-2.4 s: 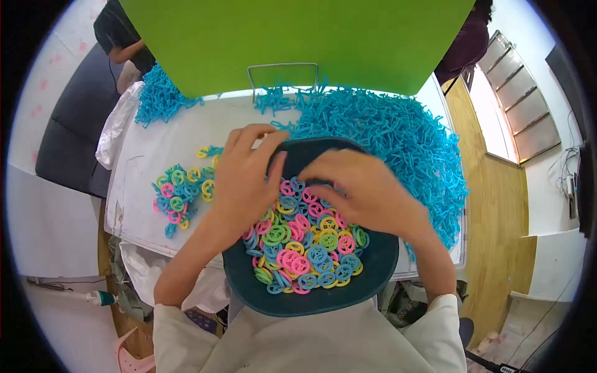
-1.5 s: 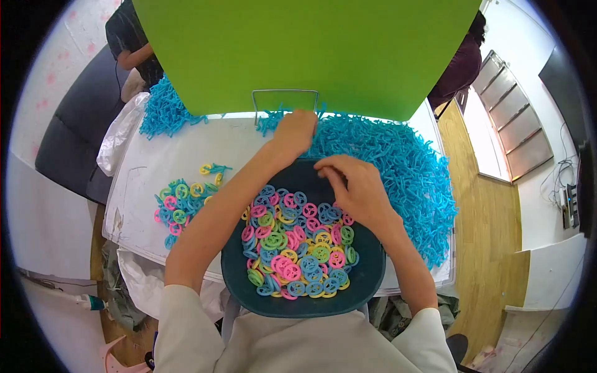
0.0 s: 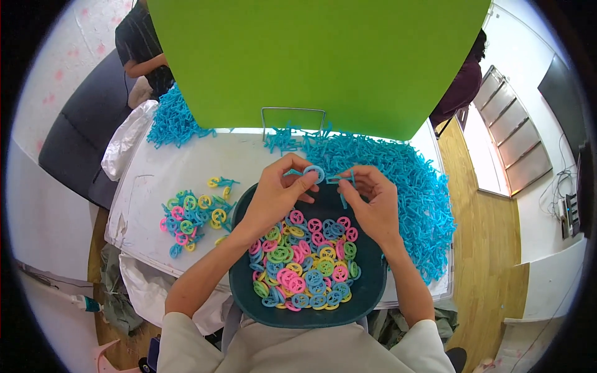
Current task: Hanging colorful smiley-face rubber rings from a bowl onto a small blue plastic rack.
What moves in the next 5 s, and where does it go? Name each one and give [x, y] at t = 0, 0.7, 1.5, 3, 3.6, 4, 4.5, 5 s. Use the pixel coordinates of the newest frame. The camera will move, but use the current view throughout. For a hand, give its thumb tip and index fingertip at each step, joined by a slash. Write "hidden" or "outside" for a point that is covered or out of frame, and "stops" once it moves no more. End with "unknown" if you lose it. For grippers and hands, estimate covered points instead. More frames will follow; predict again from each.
small blue plastic rack: [343, 179] [337, 186] [342, 185] [345, 173] [336, 188] [336, 192] [346, 183] [350, 182]
blue smiley ring: [313, 174] [313, 183] [325, 179] [331, 190] [337, 195] [340, 199] [344, 203] [351, 206]
blue smiley ring: hidden hidden hidden hidden [313, 185] [316, 187] [325, 184] [336, 187]
left hand: [316, 178]/[316, 175] [316, 180]/[316, 182] [320, 177]/[329, 163] [293, 224]/[300, 215] [313, 180]/[312, 181] [309, 181]/[311, 182] [314, 183]/[331, 167] [322, 191]/[336, 173]
right hand: [340, 187]/[343, 174] [333, 193]/[336, 181] [339, 187]/[340, 177] [341, 186]/[344, 173] [337, 193]/[338, 185] [336, 195]/[338, 191] [339, 190]/[339, 184] [349, 185]/[341, 185]

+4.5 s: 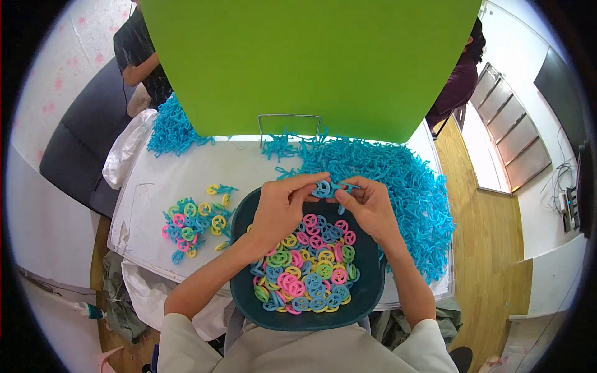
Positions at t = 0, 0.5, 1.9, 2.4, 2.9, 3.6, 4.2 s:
small blue plastic rack: [342, 187] [347, 186] [346, 190] [345, 188] [327, 190] hidden hidden
blue smiley ring: [341, 207] [348, 209] [349, 212] [347, 210] [330, 201] hidden hidden
blue smiley ring: [322, 188] [332, 191] [328, 194] [328, 189] [306, 184] hidden hidden
left hand: [311, 188]/[327, 172] [318, 196]/[332, 178] [320, 196]/[326, 187] [317, 194]/[321, 184] [310, 188]/[315, 173] [254, 187]/[262, 181] [324, 231]/[337, 220]
right hand: [336, 194]/[336, 188] [345, 189]/[337, 189] [342, 195]/[340, 194] [341, 188]/[339, 190] [334, 197]/[333, 189] [387, 203]/[382, 189] [382, 187]/[381, 181]

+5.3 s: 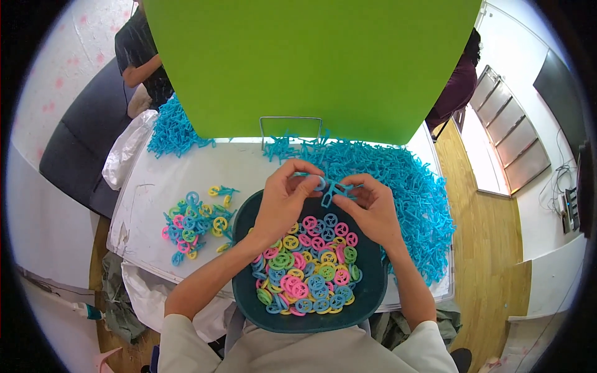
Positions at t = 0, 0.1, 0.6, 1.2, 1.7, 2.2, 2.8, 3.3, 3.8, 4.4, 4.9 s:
small blue plastic rack: [334, 189] [344, 189] [344, 191] [345, 193] [347, 192] [339, 199] [338, 202] [330, 204] [351, 185] [337, 198] [345, 192]
blue smiley ring: [317, 183] [315, 182] [322, 192] [324, 193] [325, 190] [325, 187] [327, 191] [321, 192] [346, 199] hidden hidden
left hand: [317, 177]/[318, 174] [314, 175]/[314, 172] [323, 187]/[322, 184] [325, 194]/[324, 188] [329, 190]/[325, 183] [322, 186]/[329, 174] [321, 190]/[328, 180] [319, 184]/[326, 182] [314, 225]/[328, 218] [321, 190]/[322, 191] [317, 189]/[330, 181]
right hand: [337, 201]/[341, 185] [341, 196]/[345, 184] [334, 199]/[342, 183] [336, 200]/[337, 187] [340, 194]/[338, 178] [338, 193]/[341, 186] [337, 197]/[344, 196] [334, 209]/[326, 191] [343, 193]/[344, 180] [341, 200]/[340, 192] [340, 197]/[340, 193]

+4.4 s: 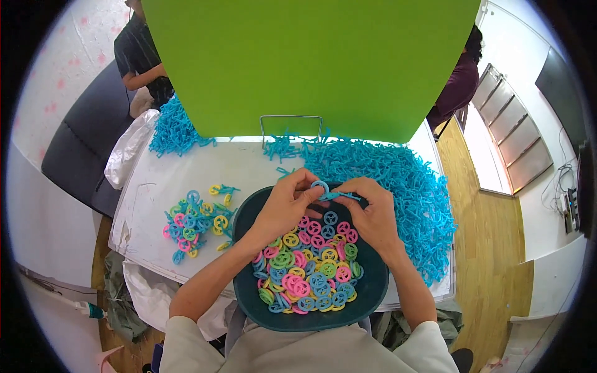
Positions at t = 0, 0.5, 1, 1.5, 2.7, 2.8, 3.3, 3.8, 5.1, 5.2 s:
small blue plastic rack: [338, 196] [345, 190] [352, 187] [349, 186] hidden hidden hidden hidden hidden hidden
blue smiley ring: [319, 189] [329, 189] [336, 192] [329, 186] hidden hidden hidden hidden hidden hidden
small blue plastic rack: hidden hidden hidden hidden hidden hidden hidden [361, 175] [360, 178] [379, 173]
left hand: [321, 188]/[323, 189] [318, 187]/[331, 179] [321, 190]/[337, 178] [321, 185]/[333, 176] [325, 229]/[338, 220] [328, 231]/[343, 221] [346, 204]/[329, 204] [344, 186]/[347, 164] [342, 187]/[357, 165] [338, 186]/[349, 163]
right hand: [342, 198]/[340, 190] [341, 195]/[341, 191] [347, 192]/[341, 192] [344, 192]/[347, 184] [388, 193]/[388, 188] [390, 187]/[390, 183] [406, 160]/[408, 155] [373, 177]/[367, 168] [364, 175]/[362, 166] [383, 165]/[382, 156]

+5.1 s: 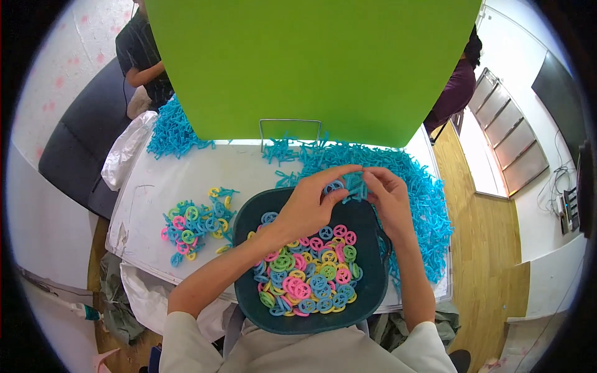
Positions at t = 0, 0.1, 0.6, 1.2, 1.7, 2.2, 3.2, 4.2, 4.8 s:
small blue plastic rack: [359, 182] [377, 177] [341, 192] [348, 189] [352, 187] [350, 190] [346, 201] [332, 197] [355, 185]
blue smiley ring: [334, 187] [329, 184] [321, 182] [330, 178] [329, 182] [329, 188] [336, 185] [325, 184] hidden
blue smiley ring: hidden hidden hidden [327, 233] [327, 233] [327, 233] [327, 233] [327, 233] [327, 210]
left hand: [342, 191]/[356, 169] [338, 190]/[349, 167] [333, 182]/[336, 175] [336, 177]/[332, 175] [334, 181]/[329, 181] [334, 188]/[328, 189] [332, 181]/[341, 173] [323, 177]/[328, 174] [323, 234]/[332, 224]
right hand: [363, 179]/[361, 170] [381, 169]/[381, 161] [342, 210]/[339, 180] [349, 191]/[347, 182] [347, 192]/[348, 177] [344, 195]/[346, 189] [347, 189]/[347, 187] [341, 202]/[338, 188] [351, 189]/[352, 182]

